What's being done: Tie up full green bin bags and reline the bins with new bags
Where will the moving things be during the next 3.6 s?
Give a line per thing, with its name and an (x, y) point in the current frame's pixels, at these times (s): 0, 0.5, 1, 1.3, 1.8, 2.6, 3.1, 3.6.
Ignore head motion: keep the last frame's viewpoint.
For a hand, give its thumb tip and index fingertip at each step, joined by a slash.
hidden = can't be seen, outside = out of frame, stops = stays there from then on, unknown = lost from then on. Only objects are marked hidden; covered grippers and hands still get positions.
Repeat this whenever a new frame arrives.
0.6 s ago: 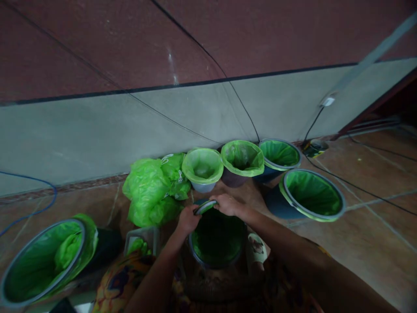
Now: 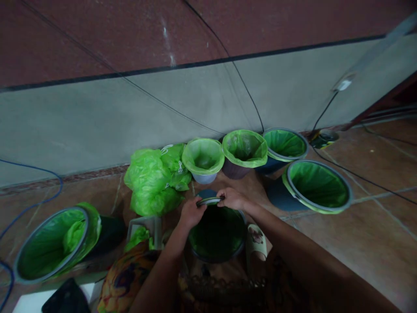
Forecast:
blue bin with grey rim and green liner: (216, 227) (220, 230) (217, 229) (213, 230) (217, 229) (214, 231) (215, 222) (211, 208)
left hand: (204, 205)/(204, 201) (210, 210)/(209, 211) (203, 207)/(204, 212) (201, 206)/(203, 210) (205, 206)/(207, 211) (206, 204)/(208, 209) (191, 200)/(194, 205) (191, 213)/(191, 213)
right hand: (219, 205)/(216, 202) (217, 202)/(214, 198) (214, 199)/(218, 204) (216, 202)/(219, 206) (214, 199)/(214, 200) (209, 209)/(205, 204) (218, 195)/(218, 193) (226, 188)/(225, 189)

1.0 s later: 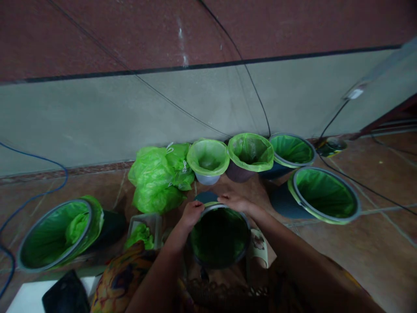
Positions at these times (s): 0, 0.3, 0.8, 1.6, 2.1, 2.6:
blue bin with grey rim and green liner: (220, 231) (215, 232) (220, 231) (217, 234) (218, 225) (214, 210)
left hand: (206, 208)/(207, 213) (205, 207)/(206, 211) (209, 208)/(210, 213) (210, 206)/(211, 210) (194, 200)/(197, 206) (193, 213)/(193, 213)
right hand: (218, 201)/(221, 206) (220, 204)/(222, 209) (218, 201)/(217, 202) (212, 211)/(208, 206) (222, 197)/(222, 195) (230, 191)/(229, 191)

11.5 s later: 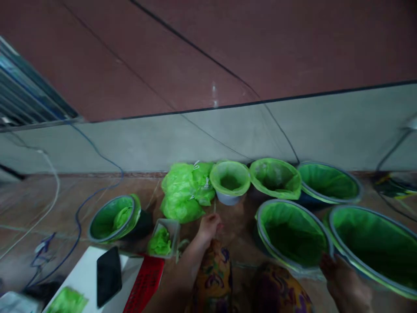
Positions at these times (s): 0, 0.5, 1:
left hand: (222, 218)/(220, 218) (116, 226)/(116, 225) unknown

